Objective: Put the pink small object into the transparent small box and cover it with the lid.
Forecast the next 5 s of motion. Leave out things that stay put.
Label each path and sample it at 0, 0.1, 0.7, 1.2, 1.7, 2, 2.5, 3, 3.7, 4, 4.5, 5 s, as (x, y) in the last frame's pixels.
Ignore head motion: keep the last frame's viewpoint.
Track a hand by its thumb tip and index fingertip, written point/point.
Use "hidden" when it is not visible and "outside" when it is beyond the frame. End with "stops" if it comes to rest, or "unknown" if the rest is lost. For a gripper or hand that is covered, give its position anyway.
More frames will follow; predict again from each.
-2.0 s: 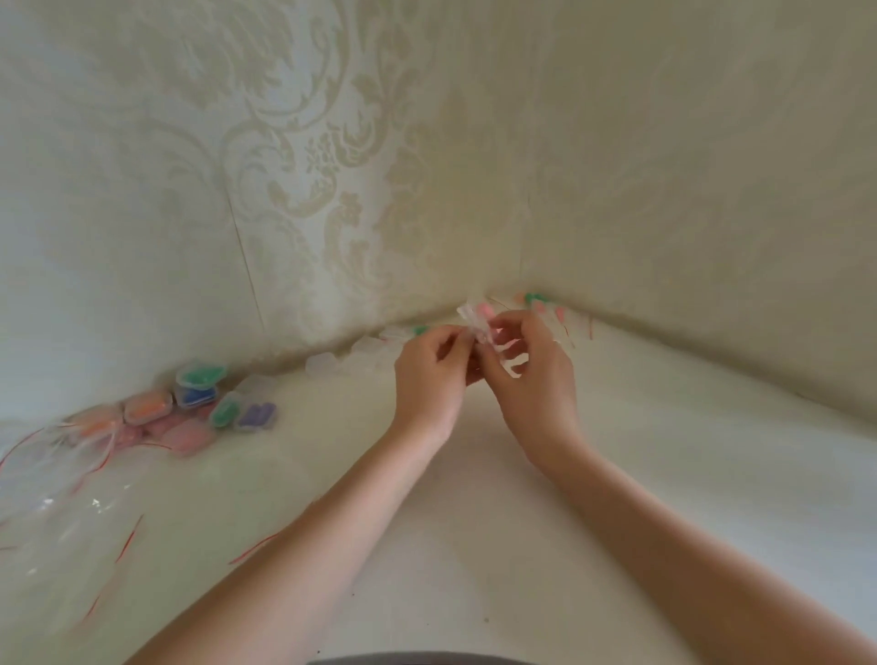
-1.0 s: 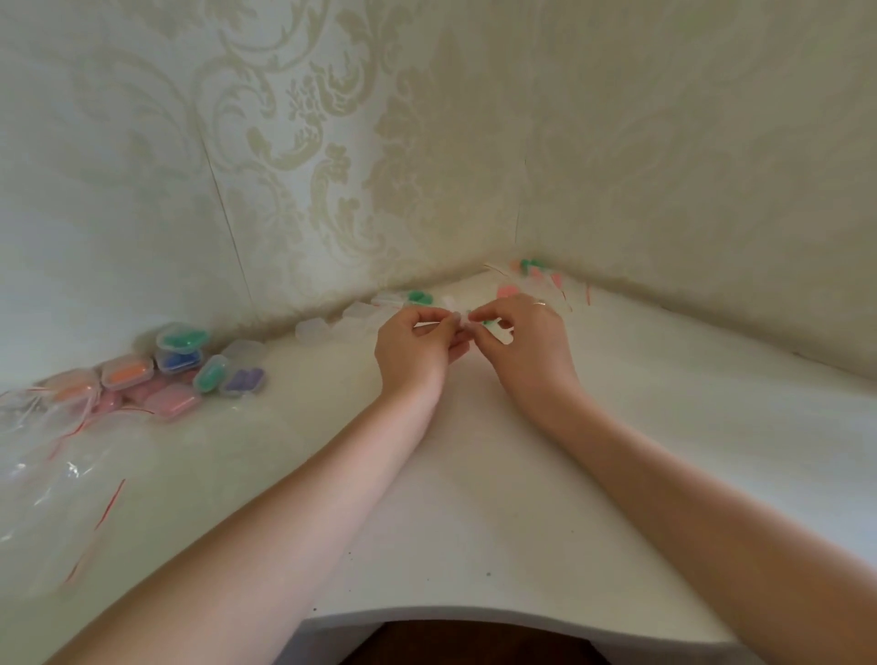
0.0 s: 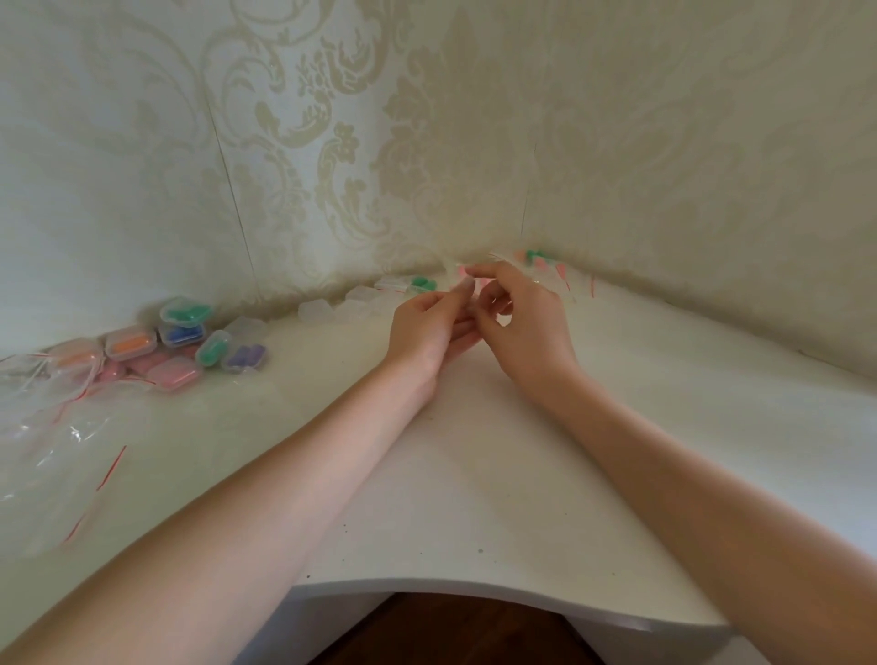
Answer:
pair of bright pink earplugs: (473, 278) (475, 258) (464, 276) (455, 284) (456, 280) (470, 268) (501, 283) (513, 284) hidden hidden hidden hidden
small clear zip bag: (469, 280) (468, 267) (465, 285) (466, 285) (455, 279) (470, 274) (487, 286) (502, 285) (465, 292) (473, 299) (467, 302) (474, 316)
left hand: (469, 284)/(480, 300) (459, 293)/(474, 301) (469, 315)/(484, 303) (469, 316)/(473, 283) (467, 282)/(465, 294) (481, 284)/(464, 286) (475, 296)/(475, 294) (473, 289)/(462, 290) (476, 292)/(470, 299) (472, 289)/(453, 304) (469, 297)/(468, 303) (464, 285)/(465, 309)
right hand: (482, 309)/(463, 276) (473, 313)/(457, 282) (480, 304)/(471, 292) (479, 314)/(473, 294) (476, 289)/(469, 296) (485, 286)/(488, 292) (509, 271)/(497, 289) (536, 268)/(543, 284) (470, 306)/(465, 295) (472, 309)/(459, 309) (473, 297)/(464, 299) (477, 304)/(465, 295)

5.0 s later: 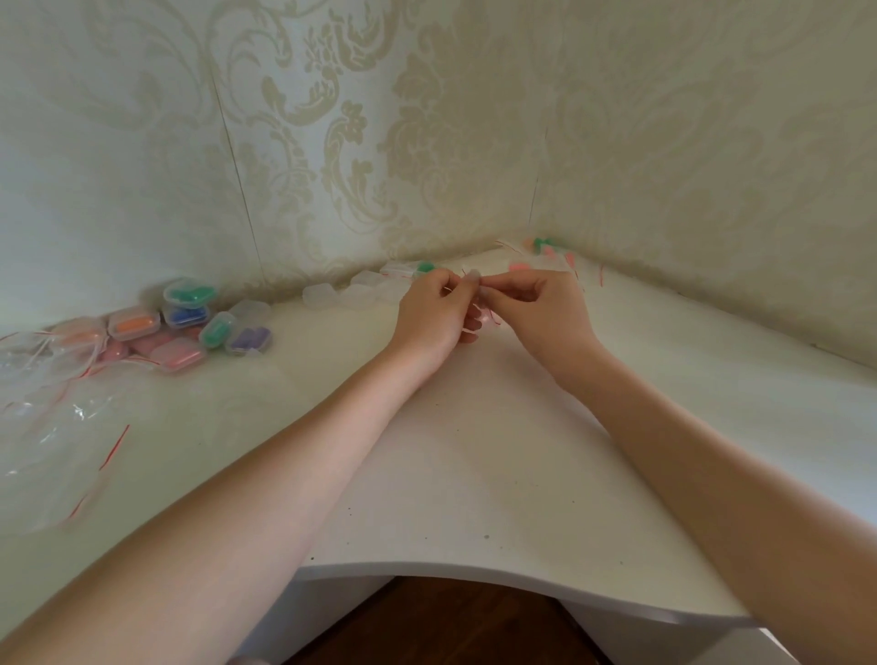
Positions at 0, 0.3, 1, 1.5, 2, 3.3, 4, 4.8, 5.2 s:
pair of bright pink earplugs: hidden hidden hidden hidden (480, 261) (485, 275) (514, 272) hidden hidden
small clear zip bag: (481, 302) (490, 310) (487, 309) (488, 309) (494, 279) (495, 285) (399, 247) (178, 368) (178, 368)
left hand: (471, 270)/(473, 295) (472, 286)/(482, 307) (490, 297)/(489, 324) (473, 290)/(482, 319) (496, 262)/(486, 304) (480, 292)/(472, 281) (357, 257)/(347, 234) (128, 307)/(135, 298) (440, 291)/(453, 267)
right hand: (484, 289)/(473, 280) (484, 290)/(475, 297) (500, 304)/(498, 291) (525, 292)/(493, 294) (487, 299)/(484, 293) (477, 280)/(477, 278) (509, 265)/(506, 272) (528, 307)/(515, 305) (524, 286)/(507, 282)

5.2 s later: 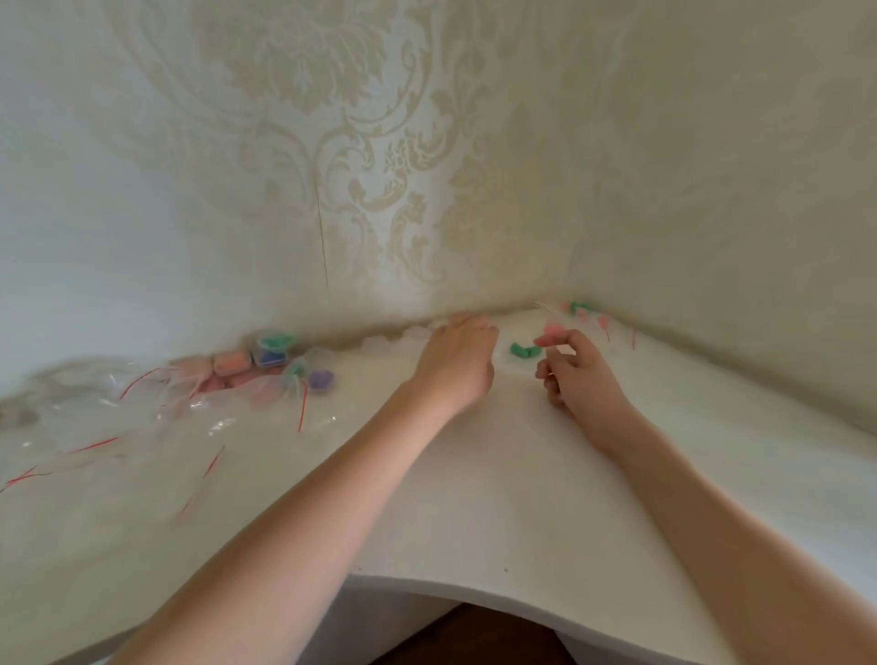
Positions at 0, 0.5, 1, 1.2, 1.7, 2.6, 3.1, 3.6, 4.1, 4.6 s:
pair of bright pink earplugs: hidden hidden hidden (562, 364) hidden hidden (591, 327) (563, 338) (559, 340) (546, 337)
small transparent lidded box: (497, 349) (511, 343) (525, 337) (521, 342) (530, 334) (545, 328) (535, 337) (538, 350) stops
left hand: (477, 348)/(490, 328) (501, 350)/(508, 325) (527, 353)/(526, 315) (526, 357)/(529, 316) (544, 345)/(534, 317) (535, 324)/(536, 319) (549, 360)/(531, 327) (546, 378)/(554, 351) (541, 365)/(560, 349) (538, 364)/(548, 353)
right hand: (553, 348)/(537, 344) (542, 339)/(532, 346) (540, 333)/(530, 352) (525, 348)/(526, 329) (542, 332)/(534, 357) (582, 330)/(553, 348) (574, 323)/(576, 316) (535, 346)/(530, 339) (547, 349)/(549, 322) (537, 343)/(534, 327)

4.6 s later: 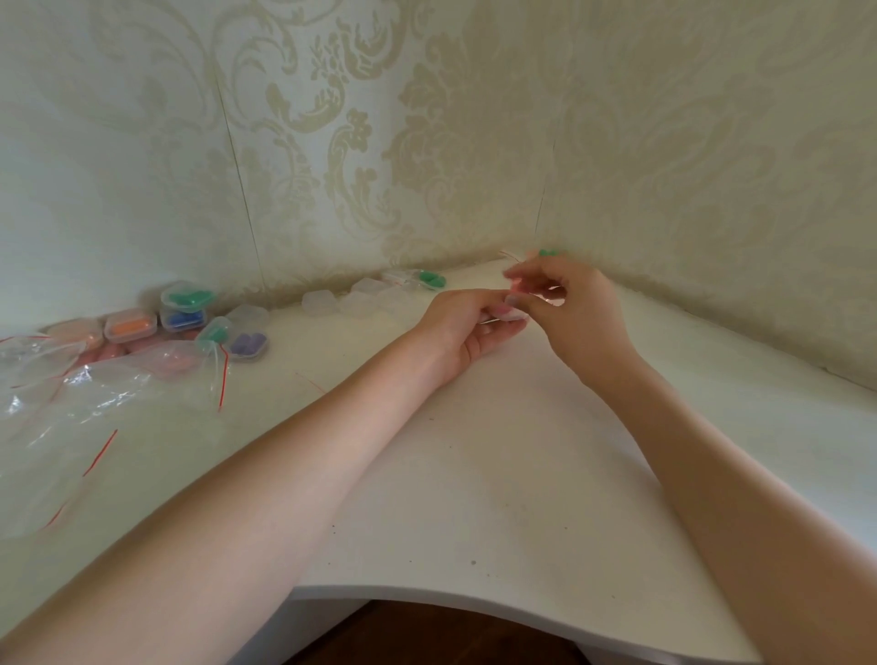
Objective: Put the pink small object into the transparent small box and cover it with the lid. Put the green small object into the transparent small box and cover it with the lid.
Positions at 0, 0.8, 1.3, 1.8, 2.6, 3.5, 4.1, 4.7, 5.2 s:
pair of bright pink earplugs: (518, 287) (503, 309) (488, 290) (217, 286) (228, 321) stops
small transparent lidded box: (506, 307) (505, 307) (488, 291) (218, 286) (228, 323) stops
pair of green earplugs: (498, 298) (498, 298) (498, 298) (498, 298) (498, 298) (501, 266) (451, 249) (502, 284) (496, 289)
small clear zip bag: hidden hidden hidden (500, 304) (500, 304) (500, 275) (443, 242) (503, 294) (503, 308)
zip bag of salmon earplugs: (522, 281) (522, 281) (522, 281) (522, 281) (522, 281) (529, 277) (473, 301) (507, 319) (508, 323)
left hand: (509, 318)/(520, 305) (490, 306)/(503, 297) (495, 297)/(479, 268) (222, 259)/(229, 253) (462, 310)/(469, 305) (482, 301)/(464, 258) (457, 274)/(459, 289) (507, 295)/(501, 284) (507, 301)/(506, 310)
right hand: (508, 294)/(505, 274) (563, 259)/(546, 252) (555, 269)/(549, 252) (526, 291)/(517, 273) (553, 309)/(566, 273) (535, 266)/(530, 272) (495, 306)/(491, 309) (507, 282)/(510, 304) (505, 290)/(504, 310)

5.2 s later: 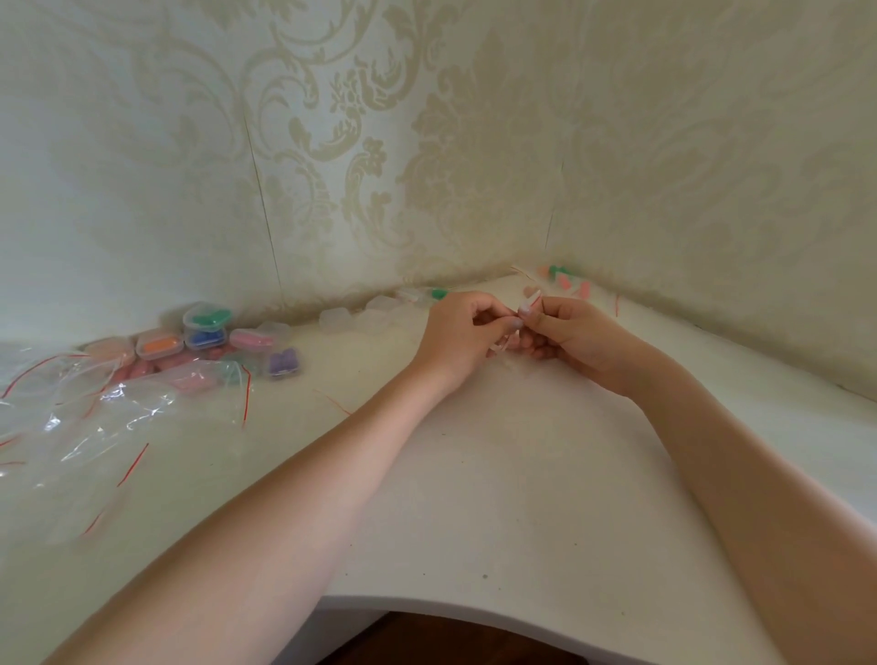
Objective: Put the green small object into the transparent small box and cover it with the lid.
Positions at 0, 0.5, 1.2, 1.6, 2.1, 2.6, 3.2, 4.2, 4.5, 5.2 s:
pair of green earplugs: (504, 312) (499, 315) (489, 314) hidden hidden hidden (500, 259) (499, 307) (487, 312) (504, 285)
small clear zip bag: (513, 326) (505, 321) (498, 315) (509, 289) (498, 295) (502, 307) (506, 269) (515, 295) (507, 299) (522, 288)
left hand: (517, 319)/(516, 327) (486, 302)/(492, 310) (480, 309)/(480, 304) (508, 282)/(500, 310) (492, 294)/(490, 320) (482, 279)/(480, 305) (491, 261)/(485, 287) (491, 293)/(489, 296) (473, 295)/(474, 298) (498, 304)/(488, 291)
right hand: (515, 308)/(514, 327) (506, 315)/(516, 329) (497, 319)/(509, 333) (510, 297)/(507, 320) (510, 301)/(506, 326) (519, 300)/(513, 299) (502, 297)/(512, 233) (501, 315)/(505, 302) (506, 320)/(498, 306) (507, 298)/(510, 292)

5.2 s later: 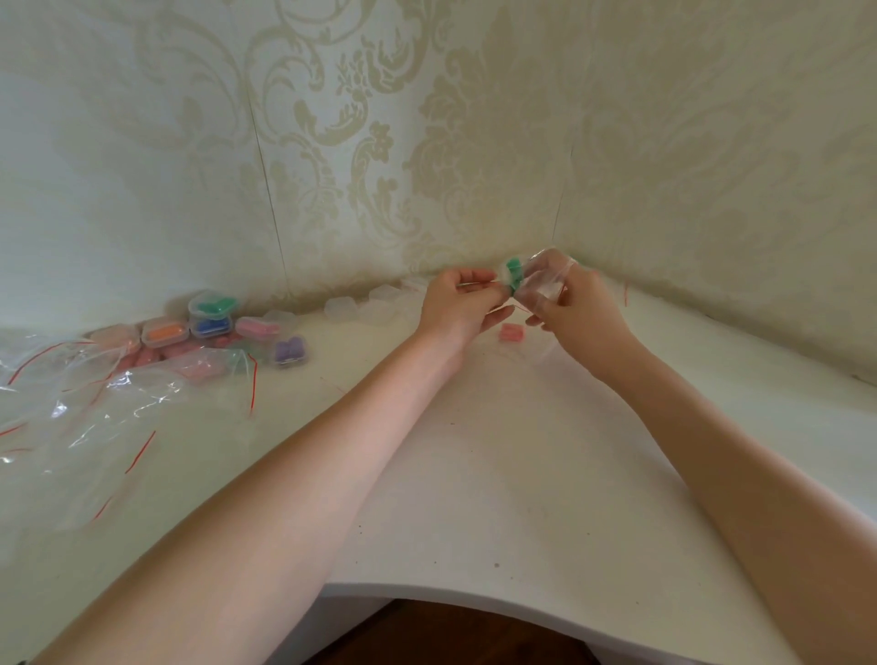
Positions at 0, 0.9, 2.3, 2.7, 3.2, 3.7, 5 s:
pair of green earplugs: (514, 273) (509, 291) (506, 288) (533, 283) (549, 285) hidden (515, 317)
small clear zip bag: (532, 276) (527, 285) (491, 281) (463, 266) (255, 323) hidden (232, 353)
small transparent lidded box: hidden hidden hidden hidden (424, 308) (424, 308) (465, 311)
left hand: (507, 293)/(497, 279) (493, 281)/(491, 281) (442, 275)/(449, 275) (421, 265)/(432, 261) (226, 261)/(253, 266) (260, 285)/(286, 290) (463, 329)/(472, 286)
right hand: (516, 286)/(519, 280) (512, 301)/(521, 299) (498, 295)/(495, 299) (538, 289)/(549, 303) (555, 288)/(557, 305) (538, 297)/(507, 309) (458, 308)/(474, 307)

